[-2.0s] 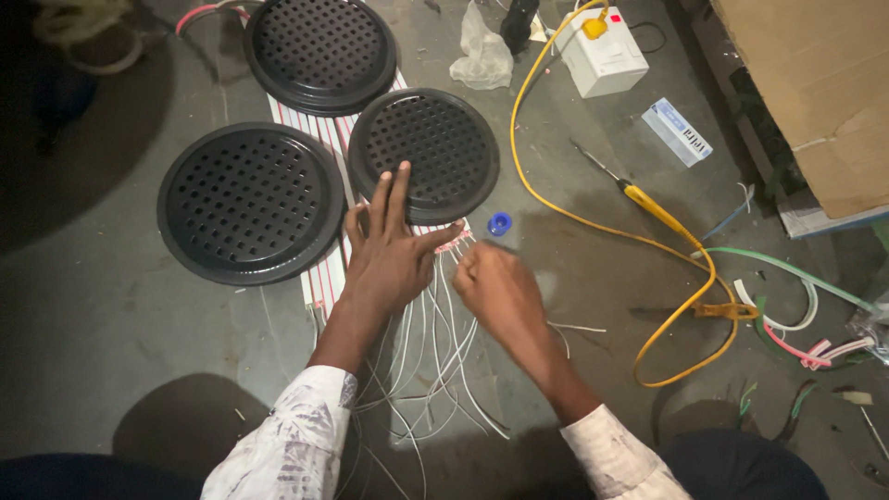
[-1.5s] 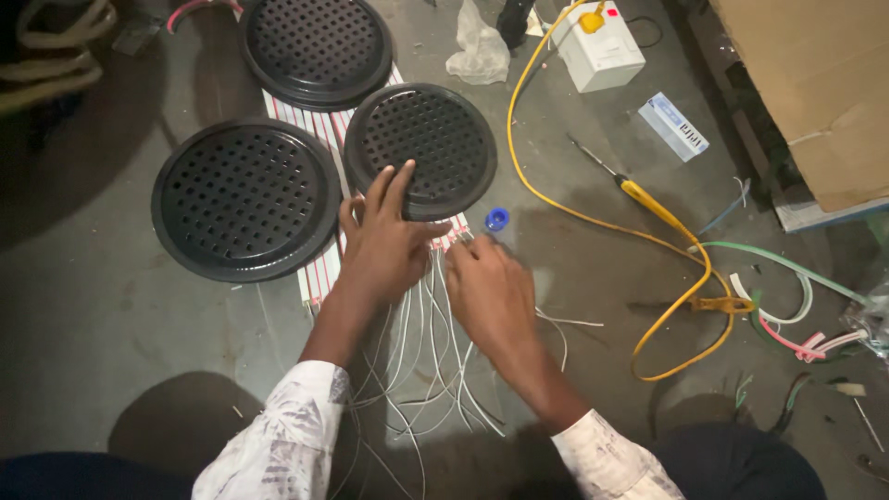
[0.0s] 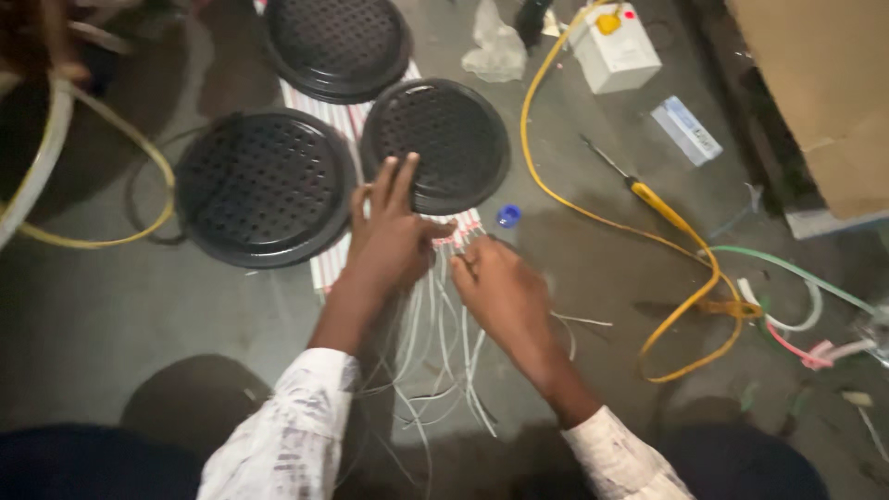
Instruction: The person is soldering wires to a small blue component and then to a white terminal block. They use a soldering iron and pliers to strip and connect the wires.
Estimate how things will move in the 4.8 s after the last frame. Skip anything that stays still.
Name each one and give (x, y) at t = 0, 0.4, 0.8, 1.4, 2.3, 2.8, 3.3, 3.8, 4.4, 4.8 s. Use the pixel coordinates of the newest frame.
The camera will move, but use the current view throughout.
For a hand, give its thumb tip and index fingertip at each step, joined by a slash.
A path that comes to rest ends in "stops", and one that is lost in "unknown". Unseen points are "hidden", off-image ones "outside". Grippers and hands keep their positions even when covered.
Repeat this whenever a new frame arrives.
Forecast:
yellow and white flexible LED strip: (104, 208) (33, 227) (123, 172) (85, 200) (188, 347) (167, 296) (169, 293) (175, 292) stops
left hand: (428, 247)/(454, 226) (240, 124)/(183, 84) (160, 261)/(141, 252) (185, 256)/(181, 264) (357, 372)/(348, 363) (321, 347)/(308, 338) (326, 348)/(316, 330) (328, 354)/(324, 330) stops
right hand: (455, 259)/(472, 260) (460, 303)/(473, 298) (463, 365)/(478, 357) (463, 400)/(481, 399) (432, 418)/(416, 405) (431, 405)/(417, 404) (430, 420)/(427, 411) (515, 344)/(538, 304) (450, 359)/(471, 309) (453, 357)/(473, 314)

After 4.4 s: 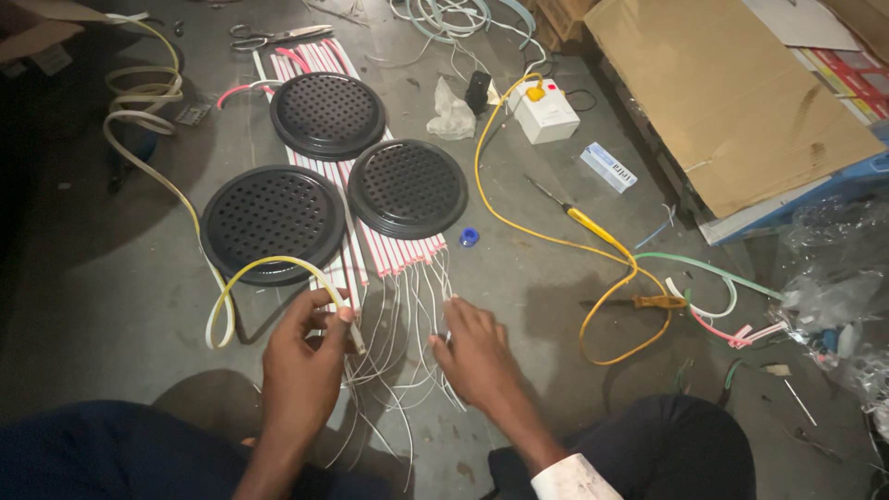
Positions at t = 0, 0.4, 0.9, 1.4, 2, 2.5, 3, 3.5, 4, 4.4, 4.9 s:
yellow and white flexible LED strip: (225, 286) (225, 287) (217, 273) (220, 276) (227, 281) (227, 283) (229, 283) (169, 250) (160, 223) (168, 225) (170, 222)
left hand: (345, 310)/(344, 298) (344, 312)/(342, 298) (322, 302)/(318, 290) (324, 302)/(321, 293) (338, 306)/(336, 299) (341, 310)/(338, 304) (341, 310)/(340, 303) (256, 266)/(257, 267) (257, 239)/(258, 241) (265, 239)/(263, 245) (272, 241)/(269, 249)
right hand: (434, 342)/(448, 302) (436, 335)/(450, 302) (441, 332)/(454, 303) (441, 333)/(453, 303) (441, 333)/(451, 305) (441, 334)/(451, 305) (440, 333)/(450, 304) (443, 328)/(454, 298) (457, 315)/(464, 314) (471, 311)/(474, 311) (424, 295)/(438, 289)

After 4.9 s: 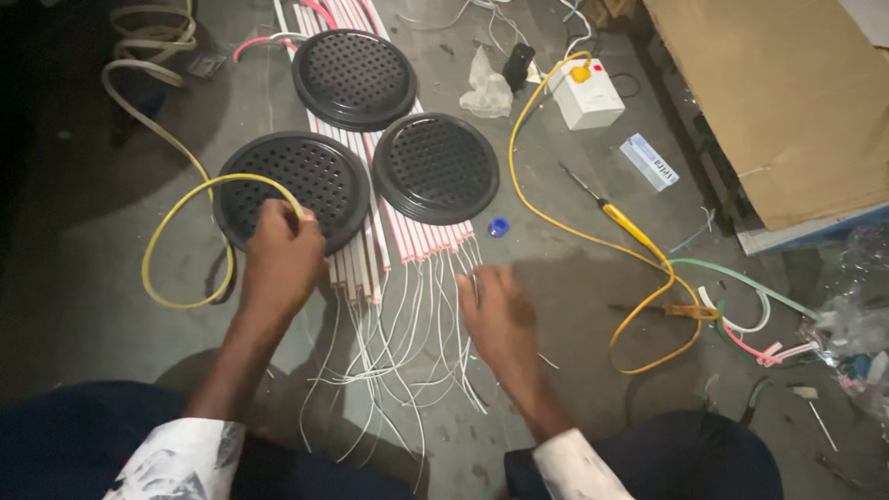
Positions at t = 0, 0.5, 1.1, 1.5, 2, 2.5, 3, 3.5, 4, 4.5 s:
right hand: (461, 282)/(475, 277) (464, 268)/(477, 270) (463, 282)/(473, 284) (455, 282)/(463, 292) (445, 277)/(451, 273) (413, 282)/(467, 263) (410, 284)/(455, 250) (382, 316)/(394, 320) (391, 314)/(407, 322) (389, 309)/(397, 304)

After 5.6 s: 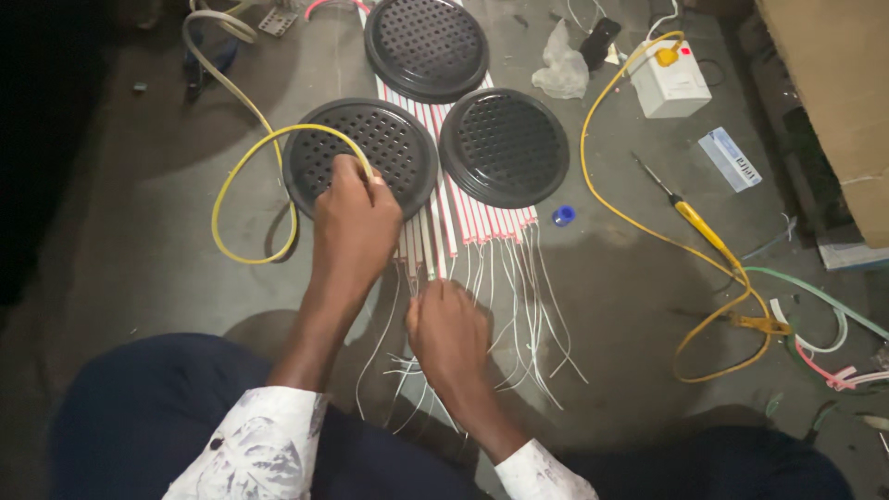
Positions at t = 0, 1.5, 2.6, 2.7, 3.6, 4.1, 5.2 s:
yellow and white flexible LED strip: (269, 136) (266, 140) (274, 185) stops
left hand: (378, 175)/(366, 178) (380, 178)/(367, 178) (415, 254)/(379, 256) (423, 254)/(381, 241) (432, 233)/(402, 241) (429, 236)/(418, 237) (342, 172)/(340, 191)
right hand: (412, 299)/(427, 300) (384, 305)/(408, 299) (534, 255)/(556, 247) (534, 261)/(551, 256) (498, 207)/(527, 211) (497, 211)/(521, 205) (351, 284)/(376, 244)

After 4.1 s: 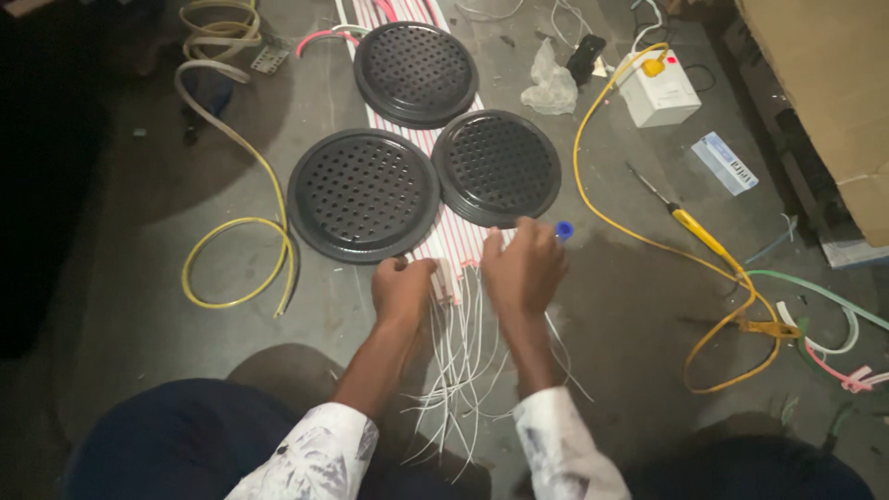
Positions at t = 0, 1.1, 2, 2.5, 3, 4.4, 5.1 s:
bundle of white wires: hidden (320, 337) (488, 286) (466, 374) (486, 373) (509, 387) (517, 401)
left hand: (431, 263)/(420, 263) (341, 212)/(340, 229) (486, 275)/(492, 288) (467, 347)/(469, 361) (492, 356)/(495, 374) (503, 394)/(527, 378) (514, 374)/(524, 383)
right hand: (497, 234)/(520, 226) (356, 319)/(379, 277) (538, 383)/(558, 326) (597, 372)/(598, 336) (594, 359)/(594, 321) (595, 352)/(579, 346) (536, 419)/(544, 398)

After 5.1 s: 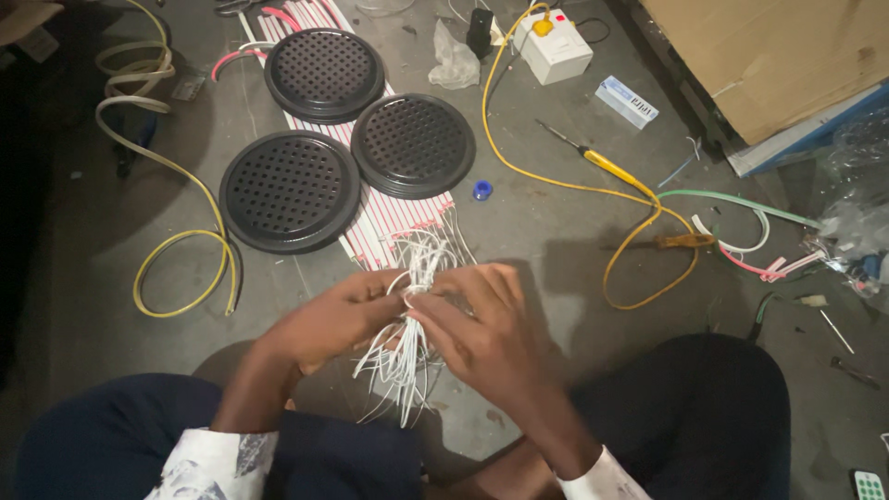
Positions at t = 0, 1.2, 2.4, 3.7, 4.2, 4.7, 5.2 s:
bundle of white wires: (413, 317) (422, 312) (440, 297) (399, 277) (400, 272) (344, 287) (301, 339)
single white wire: hidden (533, 274) (501, 254) (471, 255) (536, 235) (534, 245) (467, 292)
left hand: (416, 299)/(432, 308) (405, 296)/(414, 306) (409, 264)/(419, 292) (386, 243)/(389, 257) (377, 234)/(383, 253) (344, 256)/(328, 282) (457, 297)/(463, 293)
right hand: (419, 322)/(420, 302) (626, 219)/(609, 229) (507, 252)/(509, 243) (508, 260)/(515, 271) (636, 230)/(647, 229) (632, 222)/(640, 231) (483, 276)/(486, 283)

